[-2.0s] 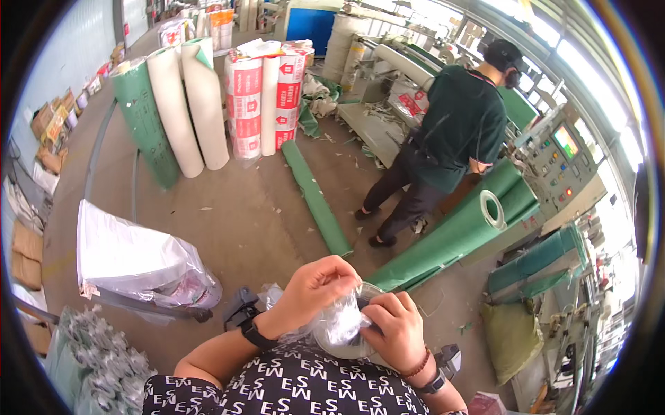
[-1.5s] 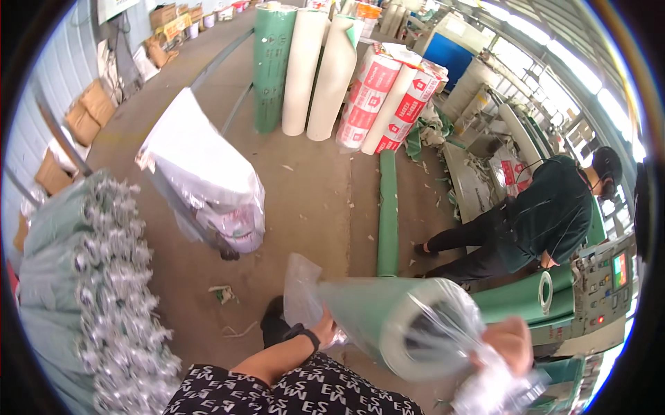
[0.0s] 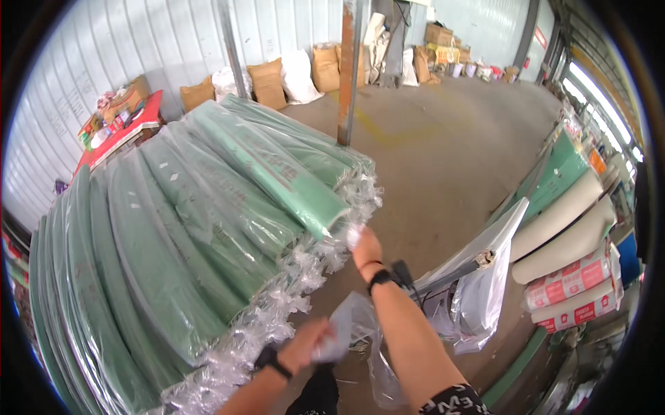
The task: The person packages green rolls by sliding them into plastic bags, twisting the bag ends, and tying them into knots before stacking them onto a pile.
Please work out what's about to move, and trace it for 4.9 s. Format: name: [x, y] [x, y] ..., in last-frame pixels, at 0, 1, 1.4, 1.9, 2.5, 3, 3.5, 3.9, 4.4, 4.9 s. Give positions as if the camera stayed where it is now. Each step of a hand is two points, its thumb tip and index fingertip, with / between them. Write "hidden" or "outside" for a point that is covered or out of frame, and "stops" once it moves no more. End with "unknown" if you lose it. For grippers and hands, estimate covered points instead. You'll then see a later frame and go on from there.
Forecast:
green roll in clear plastic bag: [268, 168] [528, 341] hidden hidden hidden hidden hidden hidden hidden hidden
clear plastic bag: [359, 332] [500, 396] [527, 402] [548, 385] [538, 400] [480, 376] [466, 353] [486, 363] [533, 377] hidden
green roll: [514, 368] [514, 368] [514, 368] [514, 368] [514, 368] [514, 368] [497, 388] outside outside outside
left hand: [323, 322]/[333, 327] [513, 402]/[515, 397] [526, 402]/[529, 398] [546, 385]/[544, 387] [539, 397]/[538, 396] [483, 371]/[481, 372] [460, 355]/[448, 351] [496, 316]/[491, 321] [547, 351]/[549, 350] unknown
right hand: [359, 232]/[360, 229] [513, 406]/[509, 404] [534, 405]/[529, 407] [548, 396]/[546, 395] outside outside outside outside unknown

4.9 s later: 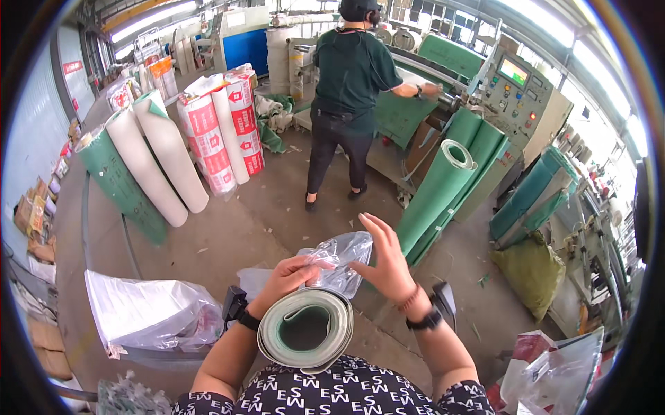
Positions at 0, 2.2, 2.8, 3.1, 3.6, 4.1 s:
clear plastic bag: [330, 261] [280, 243] [293, 229] [281, 212] [252, 298] [245, 288]
green roll: [306, 328] [309, 290] [291, 250] [281, 259] [303, 297] [285, 309]
left hand: [314, 270]/[329, 269] [289, 280]/[293, 283] [248, 210]/[252, 219] [159, 98]/[166, 101] [98, 237]/[100, 182] [288, 313]/[300, 281]
right hand: [355, 259]/[366, 221] [324, 274]/[322, 274] [316, 197]/[315, 206] [324, 69]/[333, 79] [465, 208]/[444, 150] [291, 292]/[254, 190]

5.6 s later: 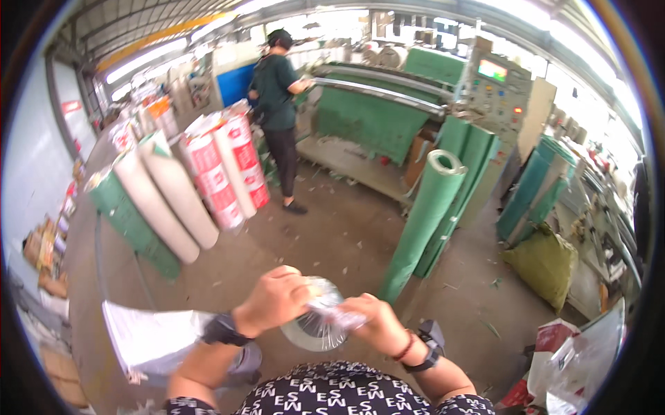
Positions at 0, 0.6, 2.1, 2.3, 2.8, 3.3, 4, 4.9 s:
clear plastic bag: [320, 313] [302, 324] [264, 327] [259, 330] [223, 325] [221, 361] [293, 379] hidden
green roll: [315, 327] [313, 344] [268, 336] [262, 338] [225, 336] [212, 357] [293, 379] hidden
left hand: [308, 304]/[317, 292] [336, 313]/[334, 301] [295, 302]/[292, 287] [296, 303]/[294, 290] [290, 326]/[289, 305] [309, 348]/[304, 338] [311, 369]/[323, 356] unknown
right hand: [347, 321]/[336, 309] [337, 294]/[338, 284] [312, 315]/[309, 301] [315, 328]/[301, 304] [284, 310]/[286, 290] [339, 348]/[340, 338] [332, 288]/[337, 294] [261, 372]/[258, 367]

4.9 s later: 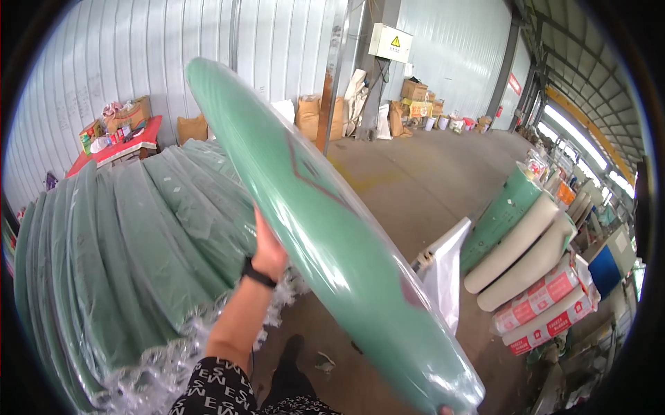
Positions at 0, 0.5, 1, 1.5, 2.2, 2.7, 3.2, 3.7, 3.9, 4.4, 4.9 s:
clear plastic bag: [322, 233] [293, 166] [296, 163] [297, 166] [297, 166] [297, 166] [297, 166] hidden hidden hidden hidden
green roll: [322, 233] [289, 166] [294, 163] [295, 166] [295, 166] [295, 166] [295, 166] hidden hidden hidden hidden
stack of clear plastic bags: [445, 275] [445, 275] [445, 275] [445, 275] [445, 275] [433, 283] [433, 287] [416, 298] [414, 306] [447, 315] [462, 320]
left hand: [257, 199]/[289, 191] [295, 184]/[286, 175] [308, 199]/[308, 184] [305, 237]/[314, 236] [352, 274]/[360, 273] [380, 348]/[383, 349] [463, 328]/[466, 330] [462, 306]/[459, 304] [438, 317]/[432, 309] [461, 321]/[446, 326] [475, 336]/[471, 338]
right hand: [445, 406]/[443, 400] [324, 207]/[332, 202] [336, 224]/[344, 218] [325, 320]/[322, 322] [446, 370]/[442, 369] [433, 345]/[430, 347] [425, 359]/[410, 362] [419, 350]/[402, 355] [415, 345]/[402, 349] [453, 346]/[453, 342] [444, 365]/[438, 362]

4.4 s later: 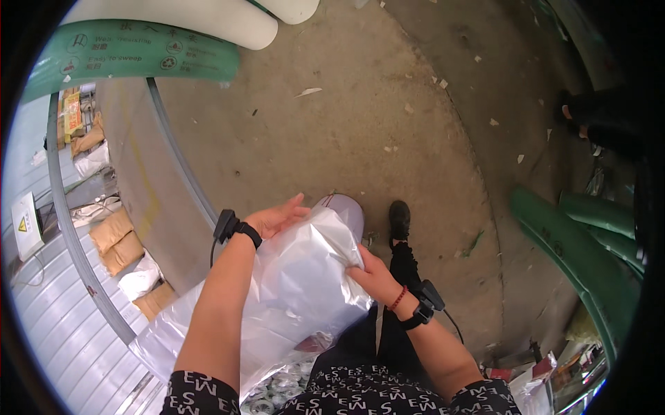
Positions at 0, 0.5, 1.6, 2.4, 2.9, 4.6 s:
stack of clear plastic bags: [281, 296] [288, 315] [293, 388] [299, 404] [304, 387] [277, 360]
left hand: [302, 197]/[311, 214] [336, 271]/[341, 255] [418, 318]/[422, 329] [397, 374]/[426, 370] outside [260, 370]/[288, 363]
right hand: [349, 270]/[345, 244] [377, 320]/[370, 307] [390, 377]/[403, 365] outside [422, 384]/[405, 345] outside

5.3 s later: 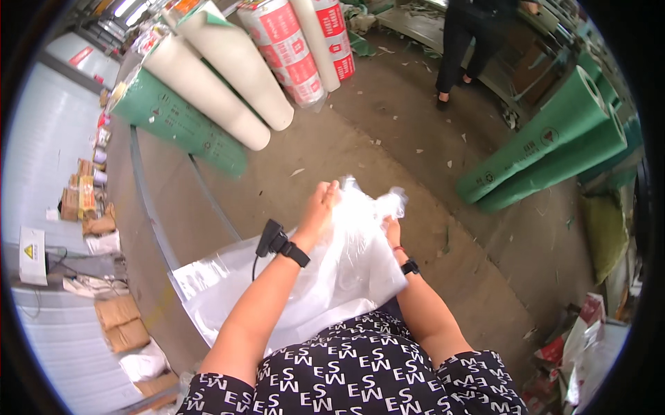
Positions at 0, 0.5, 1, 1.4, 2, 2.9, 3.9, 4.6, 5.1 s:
stack of clear plastic bags: [317, 275] [280, 295] [278, 301] [270, 302] [294, 314] stops
clear plastic bag: hidden hidden hidden [313, 285] [359, 335] [510, 322] [564, 235] [538, 253] [574, 323]
green roll: [538, 137] [538, 137] [538, 137] [538, 137] [538, 137] [538, 137] [538, 137] [544, 122] [553, 196]
left hand: [334, 184]/[335, 191] [252, 322]/[240, 311] [247, 374]/[221, 373] [275, 364]/[249, 358] [328, 378]/[307, 381] [515, 295]/[502, 275] [557, 222]/[558, 223] [576, 109]/[582, 86] [592, 242]/[598, 230]
right hand: [381, 212]/[374, 209] [349, 262]/[354, 245] [337, 258]/[331, 240] [343, 226]/[345, 224] [466, 278]/[466, 276] [548, 294]/[548, 283] [565, 241]/[562, 239] [586, 306]/[585, 308] [611, 289]/[611, 284]

